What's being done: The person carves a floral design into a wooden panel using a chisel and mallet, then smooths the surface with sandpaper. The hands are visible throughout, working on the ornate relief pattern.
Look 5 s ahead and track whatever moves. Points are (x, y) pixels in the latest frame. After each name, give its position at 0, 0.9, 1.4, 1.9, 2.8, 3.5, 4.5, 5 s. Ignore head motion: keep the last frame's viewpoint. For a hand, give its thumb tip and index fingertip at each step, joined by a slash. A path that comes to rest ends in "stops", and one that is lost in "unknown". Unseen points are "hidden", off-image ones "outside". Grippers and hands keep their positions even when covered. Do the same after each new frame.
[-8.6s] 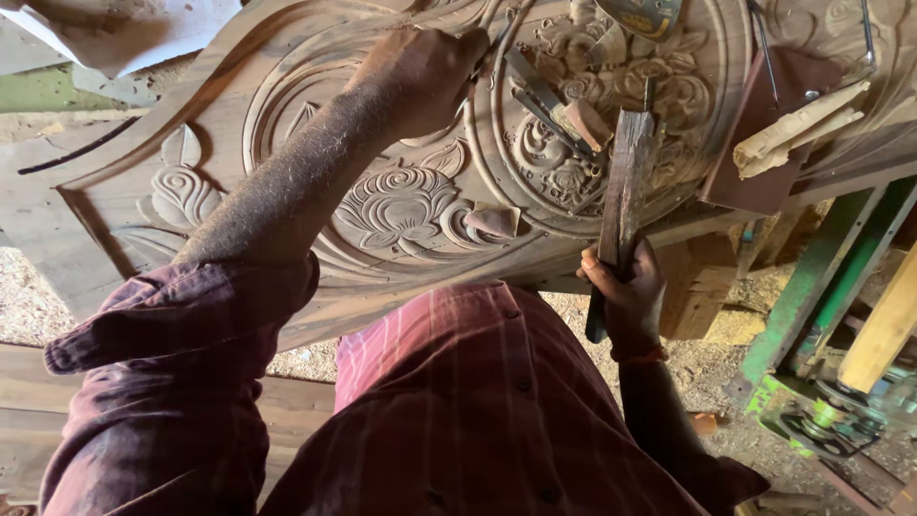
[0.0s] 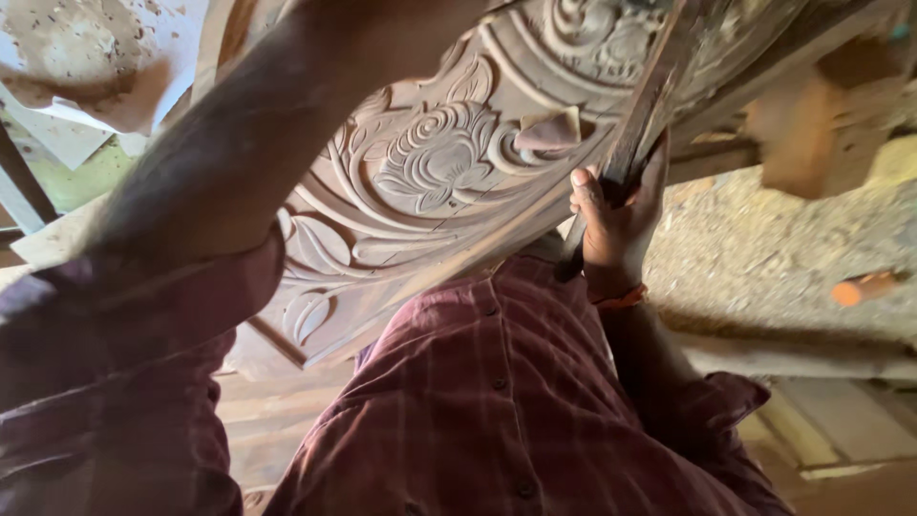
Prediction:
dark wooden mallet stick: (640, 122) (584, 67) (593, 47) outside outside stops
thin metal carving chisel: hidden (354, 212) (373, 195) (380, 200) (394, 205) (346, 220) (364, 182) (364, 182)
small folded sandpaper piece: hidden outside outside outside outside (516, 52) outside outside
right hand: (580, 171)/(656, 118) (614, 141)/(635, 64) (614, 134)/(630, 62) (663, 7)/outside outside (507, 53)/(519, 34) outside outside

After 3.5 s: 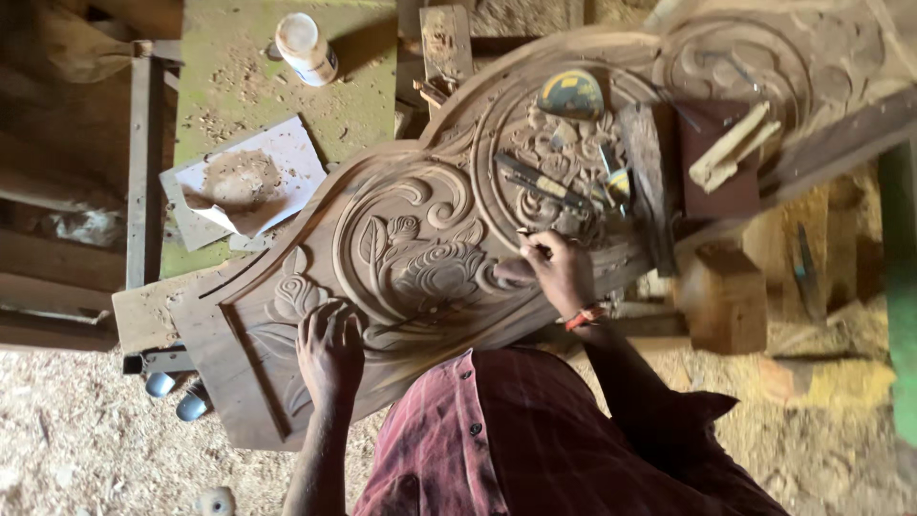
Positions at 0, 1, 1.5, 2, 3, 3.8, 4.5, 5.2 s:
thin metal carving chisel: (387, 327) (415, 306) stops
small folded sandpaper piece: (527, 239) (459, 194) (454, 191) (455, 185) (457, 177) (444, 163) (427, 153) (434, 150)
left hand: (352, 318)/(351, 307) (343, 297)/(335, 276) (343, 286)/(332, 273) (342, 283)/(336, 268) (344, 292)/(339, 271) (336, 288)/(341, 266) (338, 289)/(339, 267) (343, 297)/(343, 274)
right hand: (521, 242)/(529, 235) (461, 198)/(464, 194) (456, 192)/(462, 192) (455, 183)/(459, 188) (456, 173)/(462, 176) (444, 161)/(450, 160) (432, 154)/(436, 153) (431, 152)/(435, 149)

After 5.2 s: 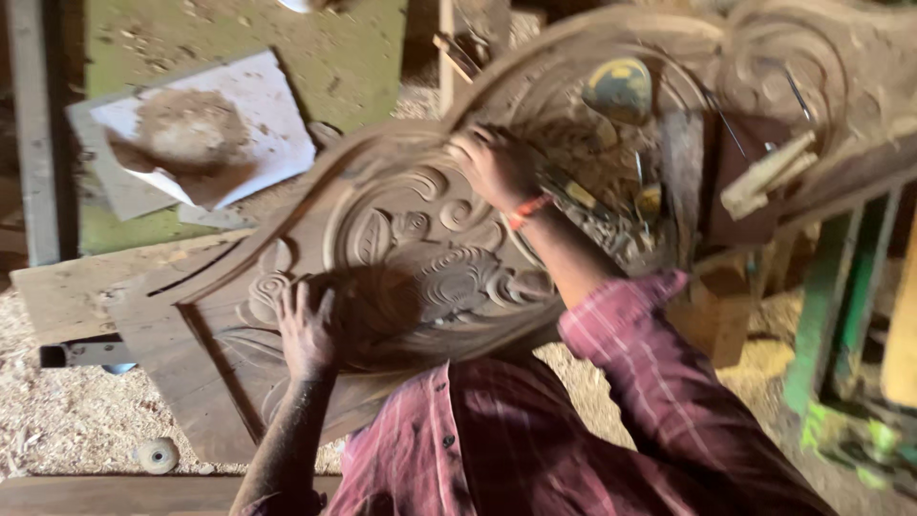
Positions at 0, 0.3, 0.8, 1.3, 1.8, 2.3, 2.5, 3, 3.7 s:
dark wooden mallet stick: (682, 189) (682, 189) (682, 189) (682, 189) (682, 189) (682, 189) (682, 189) (682, 189) (658, 178)
thin metal carving chisel: (433, 324) (433, 324) (433, 324) (433, 324) (433, 324) (433, 324) (433, 324) (433, 324) (390, 313)
small folded sandpaper piece: (454, 146) (480, 173) (483, 206) (479, 201) (481, 195) (414, 166) (434, 186) (491, 173) (479, 236)
left hand: (333, 310)/(332, 283) (335, 307)/(333, 285) (334, 307)/(324, 282) (341, 302)/(325, 279) (340, 303)/(325, 278) (351, 299)/(334, 277) (350, 301)/(337, 278) (332, 303)/(328, 282) (367, 341)/(368, 322)
right hand: (450, 147)/(454, 143) (473, 168)/(481, 174) (482, 202)/(486, 205) (478, 197)/(483, 199) (478, 191)/(482, 194) (418, 165)/(422, 160) (429, 183)/(437, 186) (488, 170)/(491, 168) (636, 198)/(678, 160)

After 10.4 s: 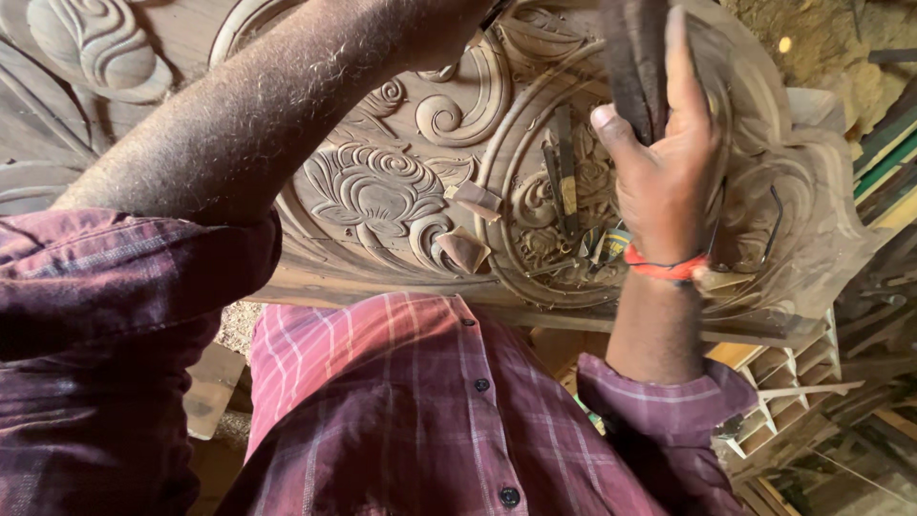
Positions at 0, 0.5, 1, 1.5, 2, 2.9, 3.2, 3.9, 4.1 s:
dark wooden mallet stick: (638, 79) (608, 84) (639, 156) (677, 291) (645, 293) (672, 335) (672, 335) (605, 279) (605, 287)
thin metal carving chisel: hidden hidden hidden (366, 177) (285, 217) (277, 250) (278, 257) (255, 262) hidden
right hand: (598, 117)/(671, 19) (561, 146)/(626, 77) (579, 203)/(606, 163) (594, 310)/(618, 289) (574, 298)/(597, 290) (522, 324)/(547, 307) (503, 305)/(538, 286) (563, 297)/(600, 288) (565, 304)/(583, 301)

